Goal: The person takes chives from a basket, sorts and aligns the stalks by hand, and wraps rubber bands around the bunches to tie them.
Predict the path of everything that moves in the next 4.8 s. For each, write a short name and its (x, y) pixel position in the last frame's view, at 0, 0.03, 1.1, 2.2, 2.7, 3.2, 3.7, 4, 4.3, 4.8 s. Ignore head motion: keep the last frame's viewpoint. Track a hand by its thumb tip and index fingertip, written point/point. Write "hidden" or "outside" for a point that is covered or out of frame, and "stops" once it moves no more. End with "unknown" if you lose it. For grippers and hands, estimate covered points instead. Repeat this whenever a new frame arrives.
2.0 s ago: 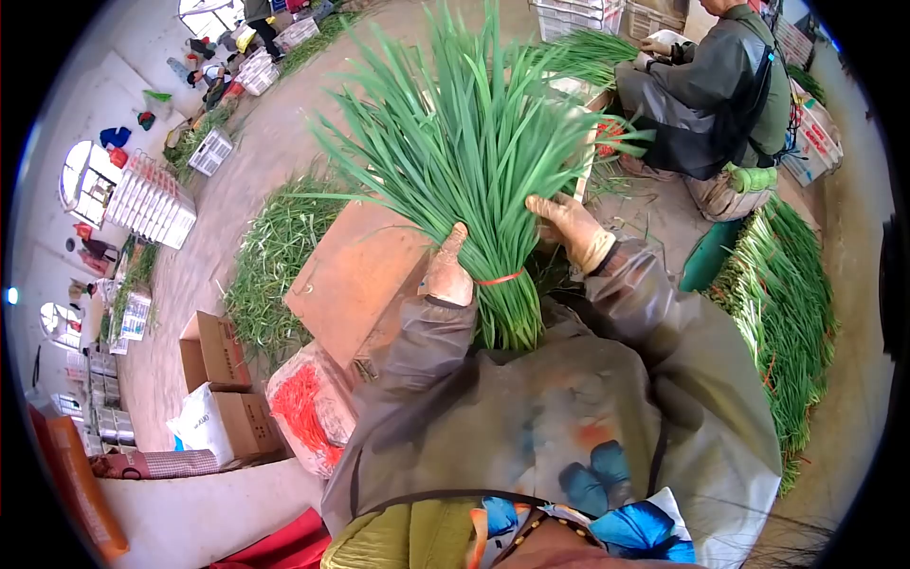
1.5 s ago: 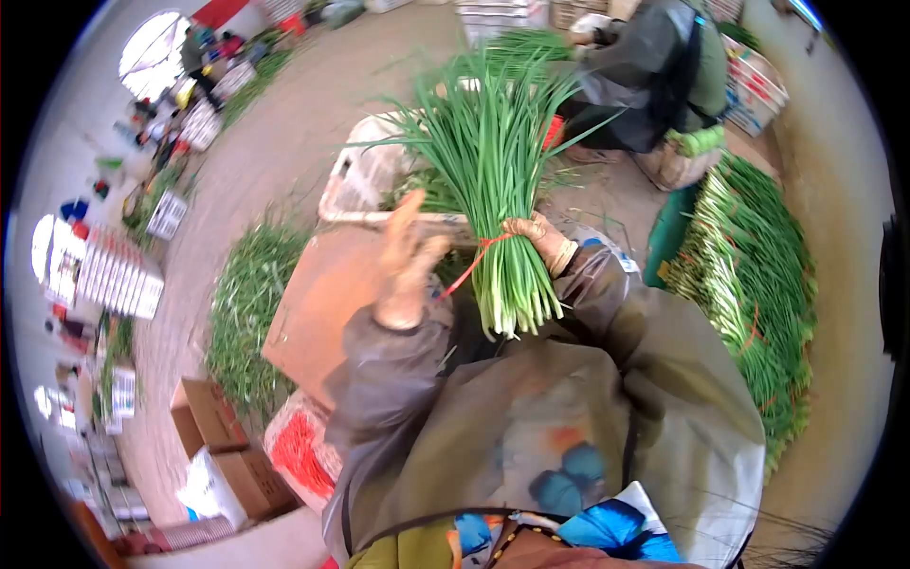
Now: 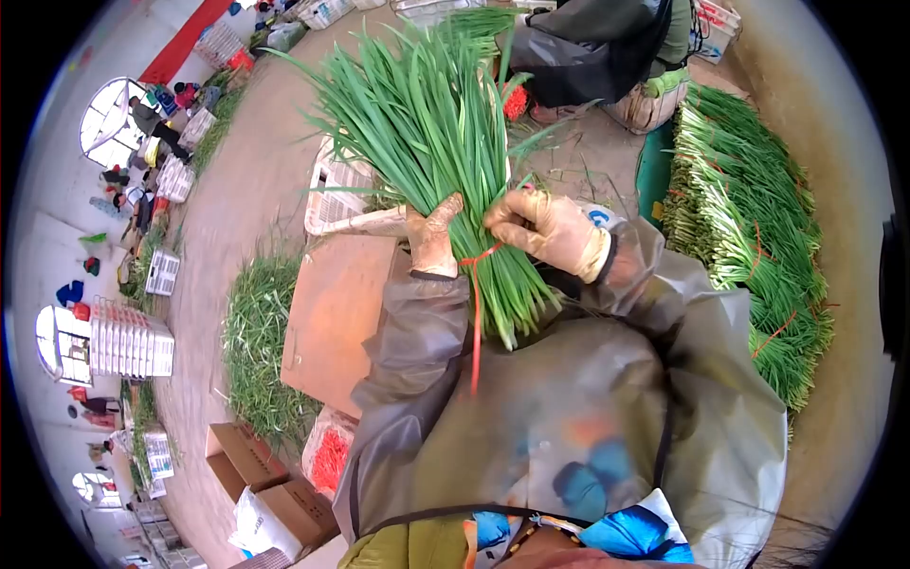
chive bundle tied with red band: (448, 185) (446, 186) (418, 210) (416, 218) (408, 217) (417, 217) (423, 219) (415, 216) (425, 204) (450, 200)
left hand: (461, 200)/(444, 173) (460, 201)/(440, 175) (435, 224)/(431, 200) (429, 224)/(425, 205) (426, 226)/(414, 203) (437, 226)/(411, 207) (435, 225)/(427, 204) (427, 221)/(417, 200) (438, 217)/(422, 197) (459, 214)/(451, 194)
right hand: (499, 233)/(500, 223) (492, 234)/(492, 223) (497, 294)/(499, 293) (480, 183)/(482, 187) (508, 229)/(502, 224) (479, 223)/(485, 218) (480, 266)/(484, 268) (561, 209)/(554, 209) (493, 268)/(508, 247) (524, 196)/(529, 181)

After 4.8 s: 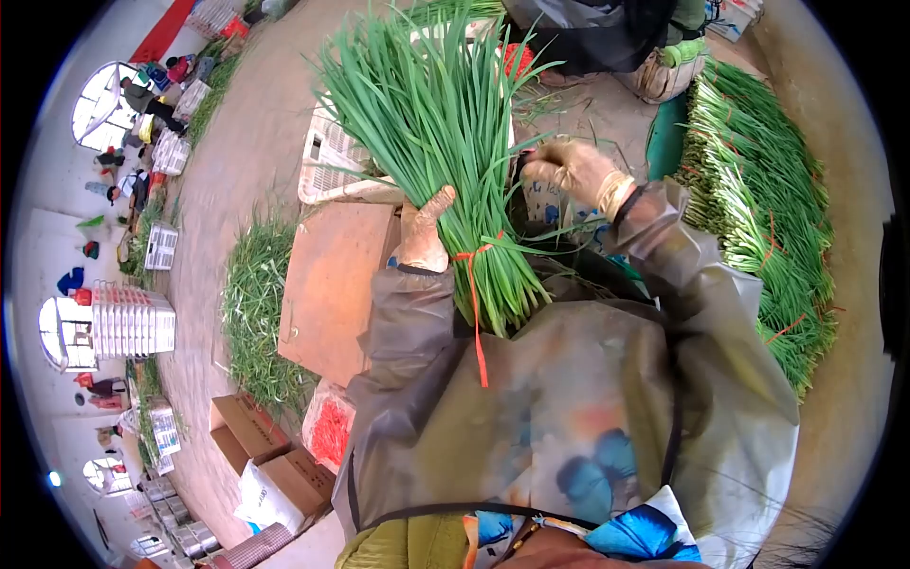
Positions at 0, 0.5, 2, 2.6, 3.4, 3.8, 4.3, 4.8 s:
chive bundle tied with red band: (446, 174) (480, 149) (468, 152) (472, 155) (468, 159) stops
left hand: (455, 191)/(448, 166) (446, 165)/(447, 146) (444, 181)/(458, 166) (448, 186)/(459, 167) (444, 187)/(456, 172) (444, 189)/(457, 175) unknown
right hand: (529, 169)/(535, 153) (512, 136)/(510, 120) (522, 113)/(531, 109) (499, 113)/(506, 111) (518, 121)/(510, 111) (514, 134)/(511, 125) (509, 135)/(507, 133) (504, 137)/(508, 133)

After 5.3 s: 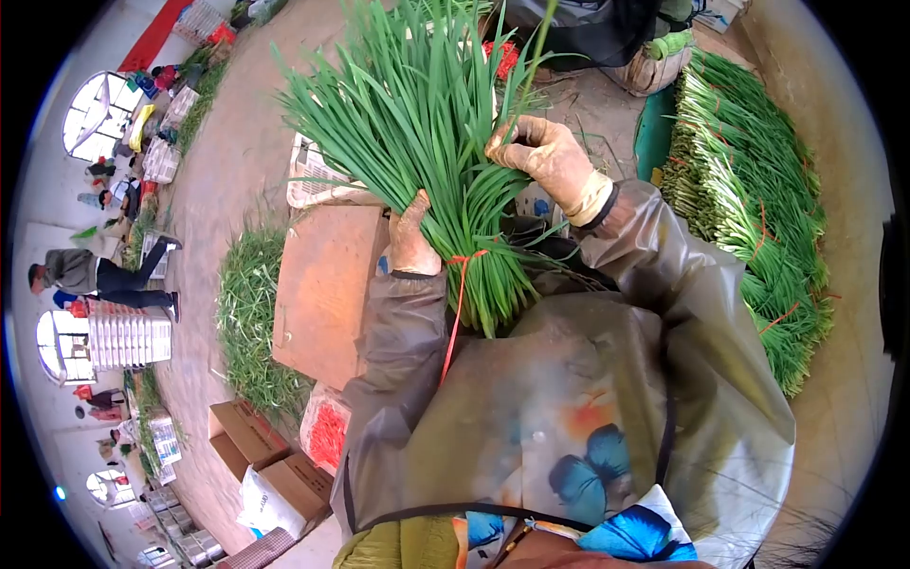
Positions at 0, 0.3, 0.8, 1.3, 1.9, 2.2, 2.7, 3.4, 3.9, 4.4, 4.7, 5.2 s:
chive bundle tied with red band: (441, 171) (439, 175) (444, 172) (446, 170) (428, 162) (430, 199) (414, 190) (416, 189) (429, 181) (455, 176) (434, 179) (434, 186)
left hand: (424, 194)/(429, 176) (424, 194)/(427, 176) (426, 195)/(432, 179) (429, 195)/(431, 181) (441, 202)/(424, 175) (416, 205)/(420, 184) (383, 218)/(404, 197) (402, 217)/(414, 193) (405, 162)/(423, 152) (455, 186)/(474, 178) (439, 188)/(445, 172) (437, 205)/(439, 180)
right hand: (495, 153)/(494, 149) (504, 175)/(496, 164) (486, 157)/(468, 156) (479, 156)/(480, 148) (452, 256)/(441, 245) (620, 63)/(600, 58) (594, 113)/(583, 100) (574, 57)/(563, 63) (480, 223)/(480, 195) (472, 246)/(491, 195) (504, 163)/(509, 154) (584, 102)/(588, 94)

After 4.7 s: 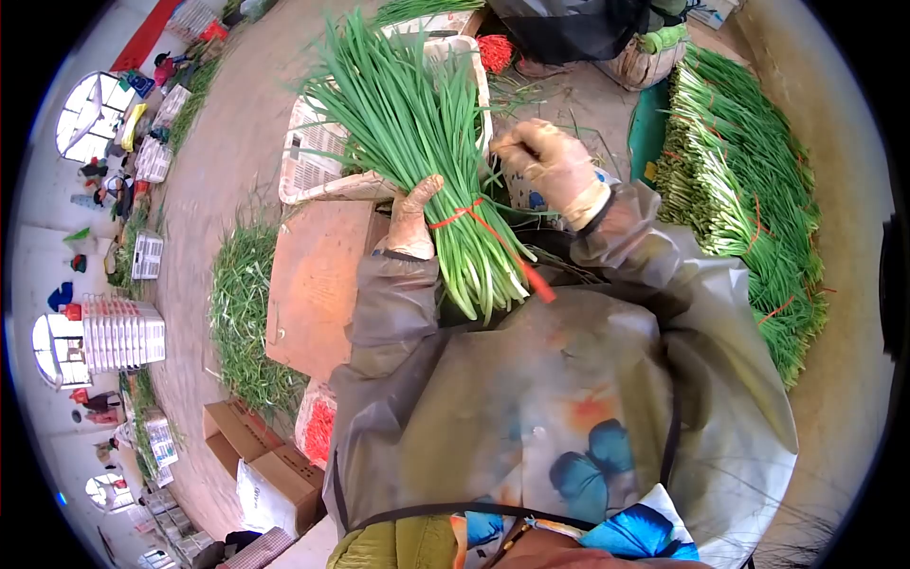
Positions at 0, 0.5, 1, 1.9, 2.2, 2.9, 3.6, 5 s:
chive bundle tied with red band: (431, 171) (431, 178) (432, 175) (428, 175) (467, 173) (432, 103) (422, 120) (745, 306)
left hand: (436, 180)/(442, 164) (434, 198)/(435, 173) (436, 194)/(444, 176) (427, 181)/(444, 169) (427, 181)/(437, 167) (411, 88)/(426, 78) (372, 132)/(390, 115) (446, 188)/(449, 181)
right hand: (502, 155)/(507, 145) (581, 95)/(585, 87) (464, 159)/(468, 144) (494, 222)/(495, 222) (488, 159)/(461, 179) (451, 108)/(451, 79) (496, 129)/(457, 120) (783, 231)/(781, 235)

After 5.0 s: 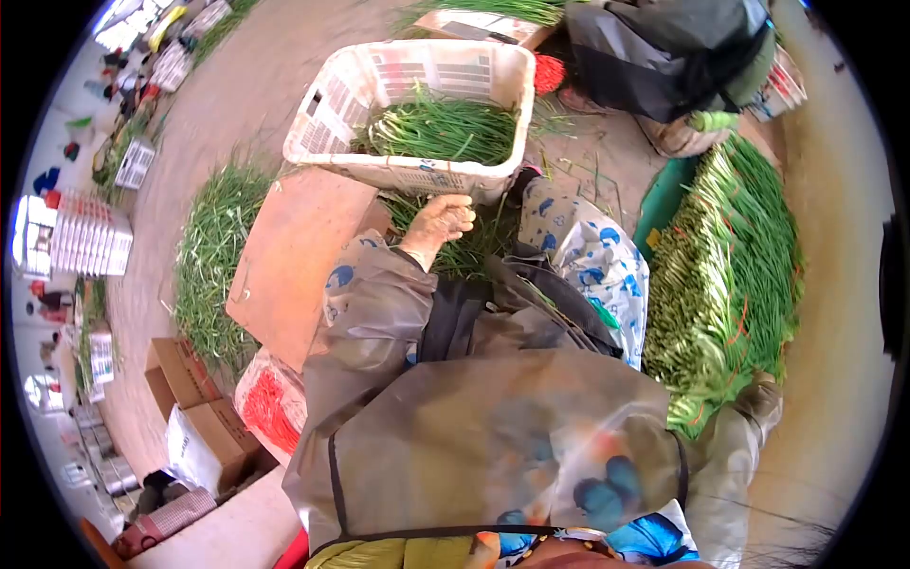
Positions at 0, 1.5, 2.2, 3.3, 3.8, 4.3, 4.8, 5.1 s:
handful of loose chives: hidden (409, 126) (404, 139) (386, 109) (325, 200) (288, 168) (309, 215) (347, 236)
left hand: (462, 211)/(467, 202) (407, 201)/(407, 193) (405, 191)/(408, 190) (382, 131)/(383, 112) (308, 198)/(318, 180) (310, 190)/(321, 173) (299, 227)/(319, 194) (345, 229)/(353, 220)
right hand: (762, 340)/(758, 343) (396, 121)/(404, 109) (384, 160)/(379, 148) (355, 65)/(353, 72) (385, 227)/(357, 160) (273, 129)/(264, 127) (353, 184)/(327, 186) (391, 171)/(382, 173)

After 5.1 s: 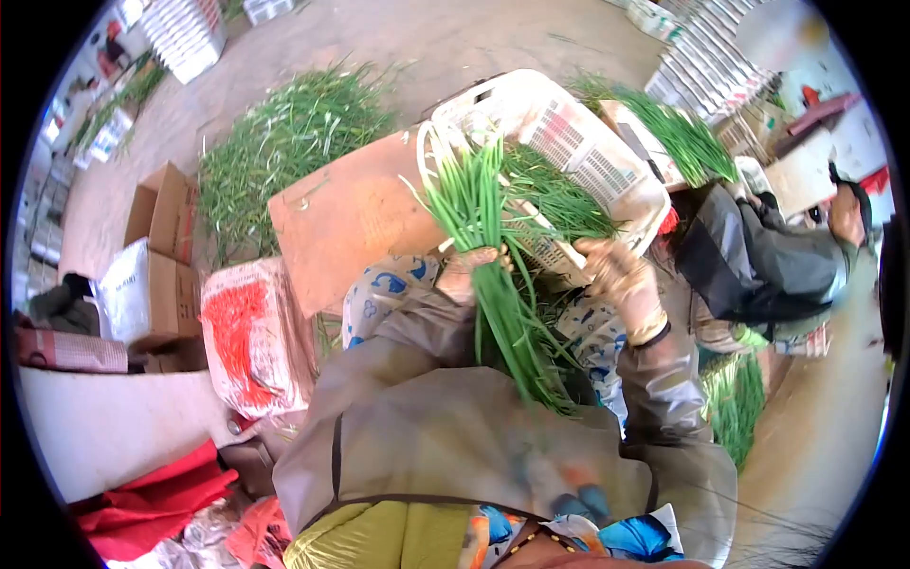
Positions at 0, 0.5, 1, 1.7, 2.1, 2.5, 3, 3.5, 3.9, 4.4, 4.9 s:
handful of loose chives: (486, 256) (485, 325) (466, 363) (358, 319) (380, 321) (404, 327) (430, 340) (416, 344) (428, 344) (432, 354) (406, 345)
left hand: (492, 250)/(500, 246) (455, 394)/(479, 356) (436, 443)/(451, 394) (374, 400)/(390, 342) (386, 390)/(407, 337) (402, 398)/(425, 361) (415, 425)/(435, 388) (409, 419)/(424, 389) (425, 409)/(434, 375) (426, 403)/(435, 363) (416, 399)/(431, 354)
right hand: (599, 258)/(583, 248) (631, 218)/(559, 194) (610, 192)/(594, 192) (673, 207)/(645, 189) (595, 227)/(549, 218) (537, 267)/(526, 249) (597, 276)/(589, 282) (617, 278)/(608, 268) (532, 280)/(518, 280) (498, 285)/(485, 283) (627, 222)/(610, 221)

